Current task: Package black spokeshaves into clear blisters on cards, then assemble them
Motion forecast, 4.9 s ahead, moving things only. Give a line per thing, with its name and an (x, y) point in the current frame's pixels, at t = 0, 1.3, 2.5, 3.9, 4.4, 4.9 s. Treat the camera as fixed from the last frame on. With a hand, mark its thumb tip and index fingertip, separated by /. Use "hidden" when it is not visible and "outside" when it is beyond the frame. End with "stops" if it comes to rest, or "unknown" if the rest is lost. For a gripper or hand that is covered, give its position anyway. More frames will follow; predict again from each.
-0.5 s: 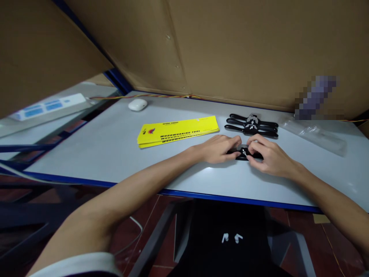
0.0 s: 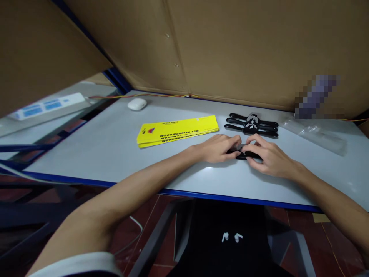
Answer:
small black cap plate: (244, 152) (244, 152) (256, 144) (281, 143) stops
slotted steel blade: (244, 147) (244, 147) (244, 147) (290, 147) (300, 155) (300, 156)
left hand: (239, 153)/(236, 149) (239, 153)/(236, 149) (238, 154)/(234, 152) (242, 157)/(245, 150) stops
right hand: (249, 157)/(242, 154) (255, 151)/(241, 145) (256, 142)/(255, 144) (279, 142)/(291, 147) (288, 145)/(304, 150) (295, 141)/(307, 149)

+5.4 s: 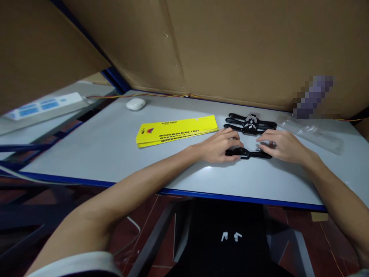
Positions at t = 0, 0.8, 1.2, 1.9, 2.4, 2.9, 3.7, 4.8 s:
black spokeshave: (250, 131) (249, 130) (245, 137) (246, 140) (246, 144) stops
small black cap plate: (250, 129) (249, 128) (245, 136) (246, 139) hidden hidden (247, 142) (247, 142)
slotted steel blade: hidden hidden (246, 132) (247, 136) (247, 139) stops
small silver screws: (258, 147) hidden hidden (283, 138) stops
left hand: (240, 158)/(243, 150) (242, 149)/(242, 134) (241, 147)/(240, 134) (239, 148)/(245, 136) (238, 146)/(249, 141) (239, 147)/(248, 142) (237, 146)/(243, 147) (235, 145)/(245, 147)
right hand: (260, 144)/(255, 143) (268, 144)/(279, 154) (277, 152)/(278, 154) (285, 132)/(287, 136) (248, 143)/(258, 145) (247, 143)/(256, 149) (251, 141)/(254, 143) (253, 142)/(250, 143)

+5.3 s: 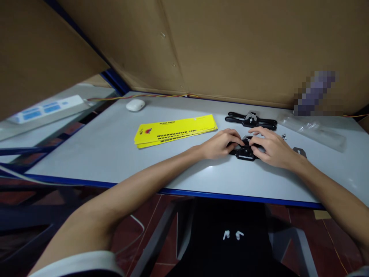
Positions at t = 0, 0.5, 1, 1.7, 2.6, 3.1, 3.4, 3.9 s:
small black cap plate: (247, 141) (247, 141) (247, 141) (248, 140) (248, 135) (270, 134) (270, 134) hidden
right hand: (252, 147)/(248, 149) (250, 148)/(243, 144) (254, 142)/(251, 143) (254, 142)/(251, 142) (255, 136)/(250, 137) (288, 128)/(287, 128) (288, 130)/(290, 134) (252, 141)/(250, 137)

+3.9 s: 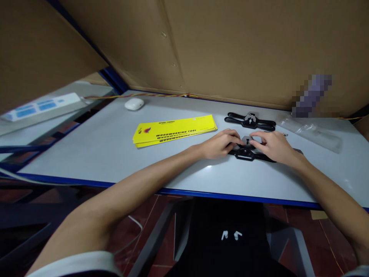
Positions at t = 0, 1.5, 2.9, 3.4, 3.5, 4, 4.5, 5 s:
small black cap plate: hidden (268, 133) (278, 140) stops
slotted steel blade: (247, 140) hidden (295, 152) (295, 152) (295, 152) (295, 152) (294, 152) (298, 152)
left hand: (234, 144)/(245, 147) (246, 159)/(245, 140) (243, 154)/(243, 140) stops
right hand: (251, 141)/(249, 137) (268, 137)/(268, 133) (278, 137)/(279, 139) (276, 144)/(278, 141) (276, 145)/(277, 141) (290, 151)/(298, 146) (290, 158)/(293, 150) (297, 155)/(300, 147)

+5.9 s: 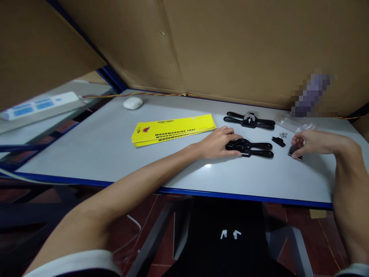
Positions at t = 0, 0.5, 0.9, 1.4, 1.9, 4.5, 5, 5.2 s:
black spokeshave: (248, 122) (248, 122) (248, 122) (250, 125) (247, 137) (245, 140) stops
right hand: (292, 156)/(293, 149) (288, 152)/(294, 147) (267, 131)/(264, 129) (263, 133)/(254, 127) (261, 140)/(252, 139) unknown

